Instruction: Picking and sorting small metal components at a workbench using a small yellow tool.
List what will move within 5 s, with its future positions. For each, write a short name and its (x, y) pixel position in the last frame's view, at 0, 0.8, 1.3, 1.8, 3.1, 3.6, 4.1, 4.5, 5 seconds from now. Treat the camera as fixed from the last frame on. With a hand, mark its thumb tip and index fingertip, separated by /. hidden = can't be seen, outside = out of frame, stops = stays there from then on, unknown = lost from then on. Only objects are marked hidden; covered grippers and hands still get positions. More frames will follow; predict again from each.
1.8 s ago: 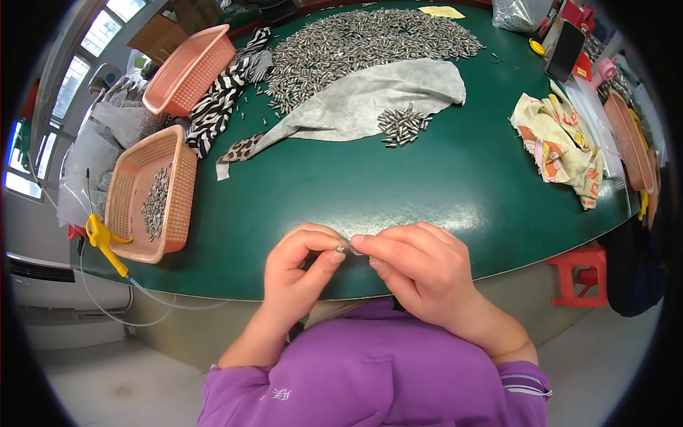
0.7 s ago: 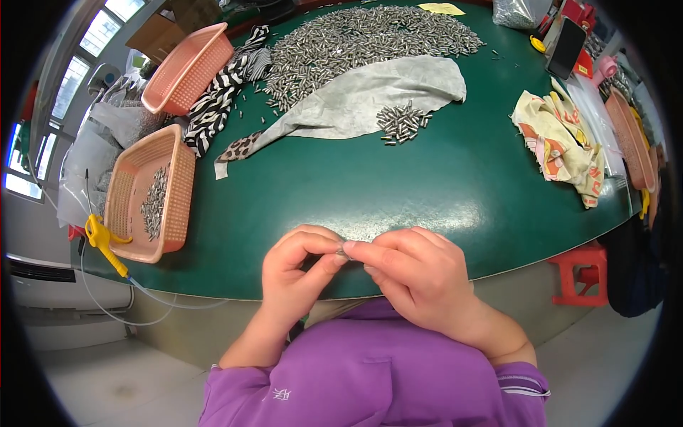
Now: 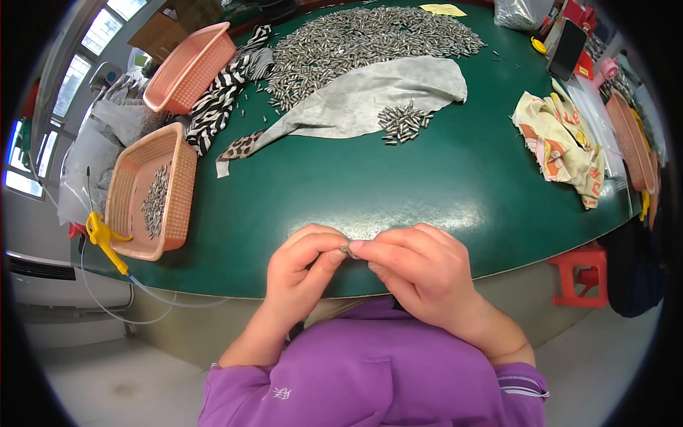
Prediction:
yellow utility knife: (403, 252) (405, 251) (412, 236) (404, 249) (430, 222) (458, 215) (469, 219) stops
left hand: (343, 250)/(346, 247) (345, 249)/(345, 249) (347, 251)/(346, 252) (345, 247)/(345, 249) (342, 248)/(346, 246) (252, 214)/(252, 213) (256, 159)/(253, 139) (376, 147)/(378, 137) (365, 155)/(364, 151)
right hand: (383, 263)/(362, 244) (382, 260)/(364, 242) (388, 249)/(365, 226) (381, 261)/(360, 240) (408, 225)/(413, 209) (451, 213)/(447, 193) (445, 218)/(444, 199) (435, 221)/(442, 206) (433, 221)/(443, 201)

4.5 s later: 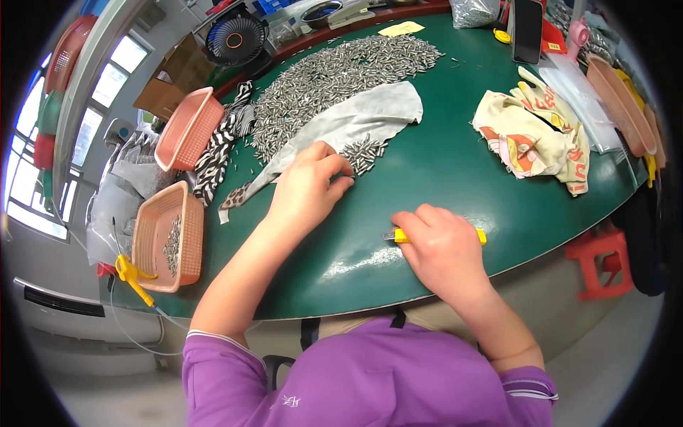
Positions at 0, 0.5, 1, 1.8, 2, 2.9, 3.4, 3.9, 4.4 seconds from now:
yellow utility knife: (435, 236) (434, 234) (389, 262) (372, 271) (375, 271) (375, 272) (377, 271) (388, 253) (374, 272)
left hand: (343, 183)/(344, 173) (329, 192)/(328, 189) (322, 271)/(320, 260) (324, 276)/(324, 269) (326, 275)/(327, 268) (327, 274)/(328, 269) (325, 273)/(326, 268) (331, 276)/(333, 275) (325, 273)/(326, 268)
right hand: (405, 241)/(405, 226) (399, 242)/(403, 222) (378, 266)/(366, 240) (355, 283)/(333, 267) (358, 282)/(334, 266) (360, 281)/(337, 267) (359, 281)/(337, 265) (367, 268)/(344, 248) (357, 282)/(337, 267)

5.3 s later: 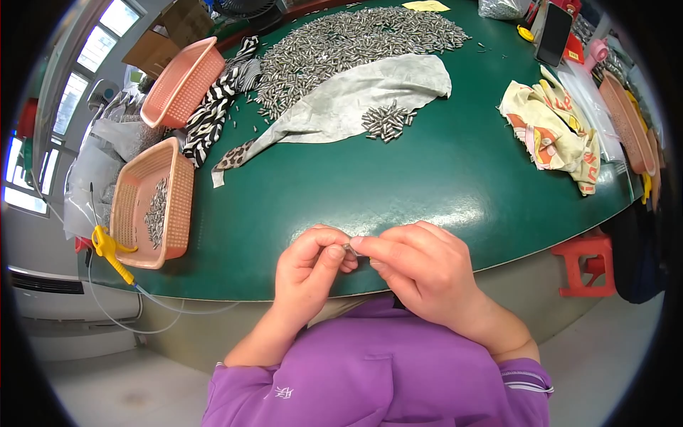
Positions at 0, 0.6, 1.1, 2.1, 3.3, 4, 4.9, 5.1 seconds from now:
yellow utility knife: (403, 249) (409, 242) (406, 249) (404, 252) (407, 244) (412, 236) (396, 258) (400, 252)
left hand: (339, 246)/(349, 244) (340, 246)/(351, 252) (344, 248)/(352, 251) (344, 248)/(350, 250) (342, 249)/(350, 253) (349, 253)/(357, 258) (338, 252)/(346, 258) (341, 251)/(349, 256)
right hand: (380, 261)/(362, 241) (389, 256)/(368, 232) (385, 260)/(363, 240) (382, 265)/(364, 245) (387, 256)/(367, 234) (387, 254)/(361, 234) (376, 271)/(352, 252) (380, 269)/(356, 249)

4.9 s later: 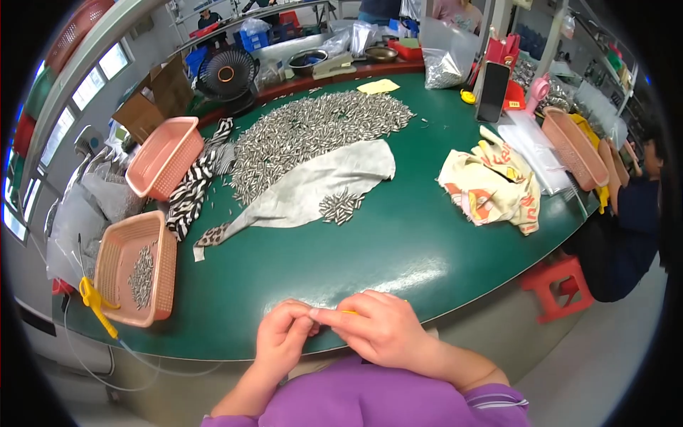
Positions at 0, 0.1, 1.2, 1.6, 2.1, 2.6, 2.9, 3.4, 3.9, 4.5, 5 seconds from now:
yellow utility knife: (355, 314) (358, 309) (382, 300) (367, 307) (362, 307) (362, 308) (362, 307) (374, 291) (365, 308) (367, 300) (367, 315)
left hand: (308, 313)/(314, 317) (310, 312)/(317, 315) (311, 308)/(308, 301) (314, 312)/(309, 303) (319, 315)/(315, 307) (318, 314)/(315, 309) (319, 313)/(317, 309) stops
right hand: (340, 326)/(318, 311) (343, 324)/(321, 308) (359, 303)/(357, 286) (350, 313)/(350, 300) (349, 316)/(327, 304) (349, 316)/(328, 304) (351, 319)/(326, 306) (359, 304)/(335, 284) (350, 315)/(330, 303) (350, 314)/(324, 300) (345, 325)/(325, 307)

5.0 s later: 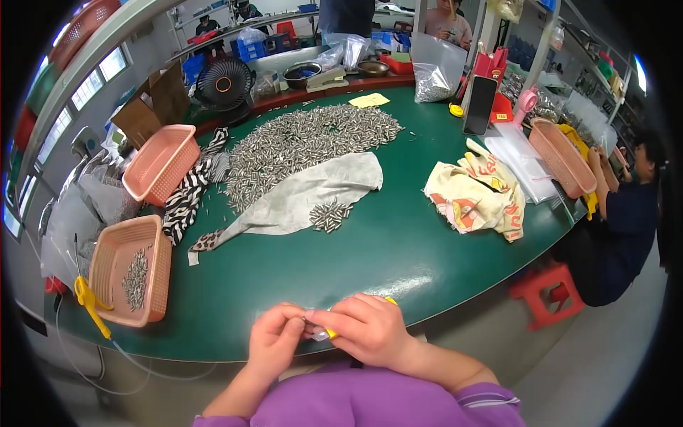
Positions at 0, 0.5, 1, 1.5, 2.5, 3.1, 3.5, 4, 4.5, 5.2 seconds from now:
yellow utility knife: (352, 321) (351, 321) (359, 318) (378, 299) (376, 304) (357, 323) (345, 333) (337, 315) stops
small metal pin: hidden hidden hidden hidden hidden hidden (313, 332) (306, 318) stops
left hand: (299, 317)/(308, 320) (303, 319)/(312, 319) (267, 309)/(267, 309) (128, 261)/(126, 266) (300, 237)/(297, 231) (317, 324)/(311, 304) (317, 338)/(315, 327) (306, 324)/(305, 318) stops
right hand: (331, 331)/(313, 313) (335, 330)/(313, 313) (343, 318)/(348, 311) (361, 302)/(352, 288) (352, 316)/(345, 299) (337, 326)/(327, 312) (330, 333)/(318, 323) (332, 319)/(314, 303) (329, 328)/(310, 315) (325, 327)/(309, 314)

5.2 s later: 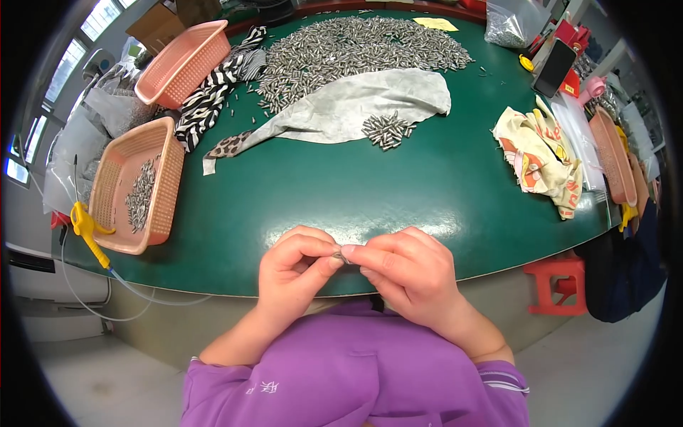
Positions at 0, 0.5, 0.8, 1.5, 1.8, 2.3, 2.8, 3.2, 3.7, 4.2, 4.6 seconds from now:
yellow utility knife: (384, 258) (393, 248) (387, 259) (393, 253) (387, 257) (399, 243) (393, 258) (401, 243) (391, 257) stops
right hand: (366, 267)/(352, 250) (371, 261)/(354, 241) (368, 270)/(353, 250) (373, 261)/(358, 242) (368, 269)/(353, 250) (377, 254)/(362, 235) (370, 266)/(354, 248) (378, 253)/(360, 237) (370, 268)/(354, 249) (372, 262)/(358, 245) (371, 266)/(354, 249)

